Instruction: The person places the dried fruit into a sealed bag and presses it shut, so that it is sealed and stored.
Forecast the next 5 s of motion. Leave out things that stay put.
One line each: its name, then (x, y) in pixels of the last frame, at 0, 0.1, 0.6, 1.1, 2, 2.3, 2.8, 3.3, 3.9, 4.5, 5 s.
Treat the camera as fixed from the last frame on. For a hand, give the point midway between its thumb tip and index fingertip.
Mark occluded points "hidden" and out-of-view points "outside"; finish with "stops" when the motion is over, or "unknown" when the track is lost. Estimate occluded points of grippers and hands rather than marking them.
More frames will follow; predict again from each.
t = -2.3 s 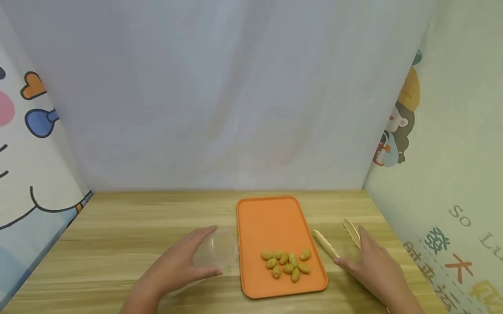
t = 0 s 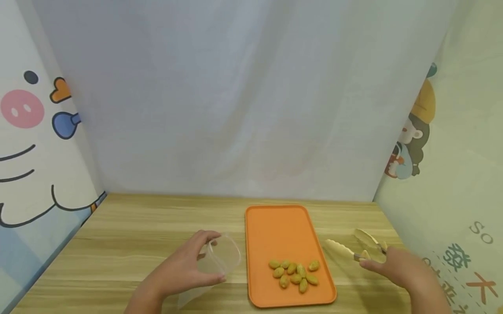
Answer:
clear plastic zip bag: (212, 266) (212, 266) (212, 267) (214, 267) (214, 267) (216, 273) (219, 281) stops
yellow-tipped metal tongs: (371, 253) (372, 252) (358, 250) (355, 257) (356, 270) (361, 274) (365, 280) (366, 280) (365, 274) (359, 268) (355, 267)
yellow-green dried fruit: (314, 266) (314, 266) (314, 266) (314, 266) (314, 266) (314, 266) (323, 272) (323, 272) (320, 262) (312, 254) (306, 251)
left hand: (222, 249) (222, 250) (224, 250) (225, 251) (227, 253) (229, 257) (232, 265) stops

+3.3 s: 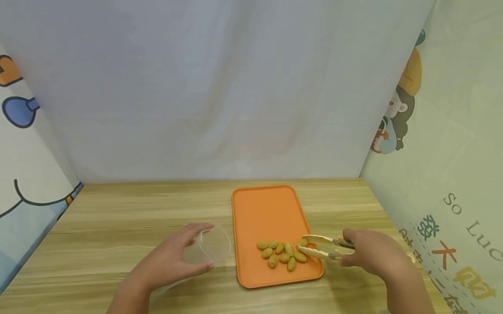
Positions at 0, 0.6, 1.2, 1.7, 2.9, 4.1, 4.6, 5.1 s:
yellow-tipped metal tongs: (338, 249) (337, 244) (331, 238) (327, 237) (312, 233) (299, 237) (289, 242) (284, 249)
yellow-green dried fruit: (303, 243) (300, 234) (293, 227) (287, 225) (270, 219) (253, 225) (244, 231) (237, 241)
right hand: (335, 253) (335, 249) (331, 245) (326, 243) (310, 238) (298, 242) (289, 246) (286, 253)

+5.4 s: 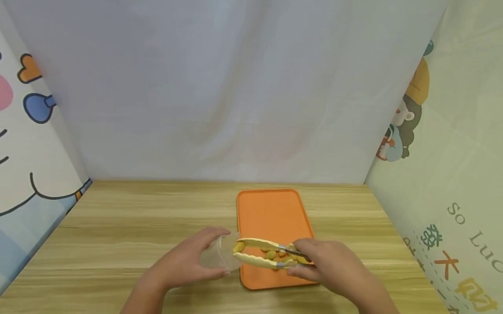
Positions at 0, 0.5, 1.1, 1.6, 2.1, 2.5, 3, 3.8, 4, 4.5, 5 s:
clear plastic zip bag: (215, 256) (218, 257) (218, 256) (218, 255) (216, 255) (213, 251) (210, 242) stops
yellow-tipped metal tongs: (286, 257) (287, 256) (305, 243) (314, 240) (314, 239) (316, 236) (318, 234) (327, 241) (329, 243) (333, 252) (333, 255)
left hand: (229, 246) (231, 248) (230, 247) (230, 247) (227, 246) (224, 242) (222, 235) stops
right hand: (287, 259) (286, 256) (298, 245) (306, 243) (306, 240) (306, 237) (308, 232) (320, 242) (323, 244) (330, 253) (331, 255)

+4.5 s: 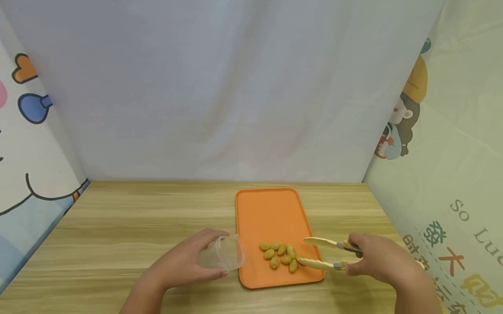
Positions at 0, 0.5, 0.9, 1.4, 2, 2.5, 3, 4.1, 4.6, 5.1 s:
yellow-tipped metal tongs: (342, 256) (342, 260) (342, 261) (342, 260) (340, 255) (339, 251) (335, 249) (323, 241) (320, 239) (317, 239)
yellow-green dried fruit: (302, 261) (302, 261) (302, 259) (302, 258) (300, 252) (297, 246) (292, 240) (283, 229) (281, 226) (278, 227)
right hand: (340, 258) (341, 261) (340, 261) (340, 260) (338, 257) (337, 254) (333, 251) (321, 243) (318, 241) (313, 241)

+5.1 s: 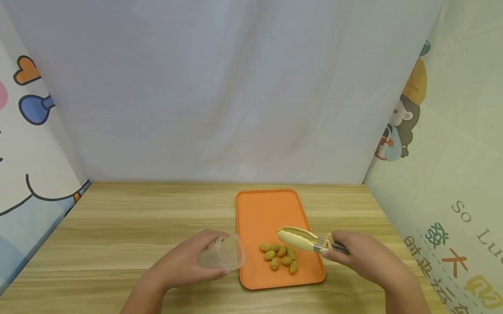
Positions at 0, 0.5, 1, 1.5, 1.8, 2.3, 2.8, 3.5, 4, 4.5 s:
yellow-tipped metal tongs: (323, 245) (318, 247) (312, 249) (307, 251) (301, 253) (295, 254) (288, 257) (287, 263) (287, 262) (294, 256)
yellow-green dried fruit: (281, 231) (274, 233) (268, 237) (259, 239) (253, 243) (246, 245) (240, 248) (236, 257) hidden hidden
right hand: (320, 247) (316, 248) (312, 250) (306, 253) (302, 255) (296, 256) (291, 258) (288, 265) (287, 265) (295, 259)

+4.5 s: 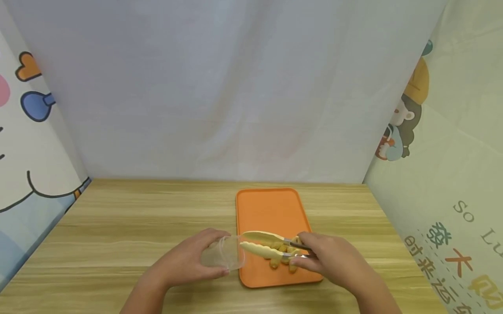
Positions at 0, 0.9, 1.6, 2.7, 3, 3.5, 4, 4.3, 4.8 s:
yellow-tipped metal tongs: (291, 249) (310, 238) (321, 236) (333, 249) (332, 253) stops
right hand: (292, 253) (308, 243) (318, 240) (328, 252) (327, 255) (325, 256) stops

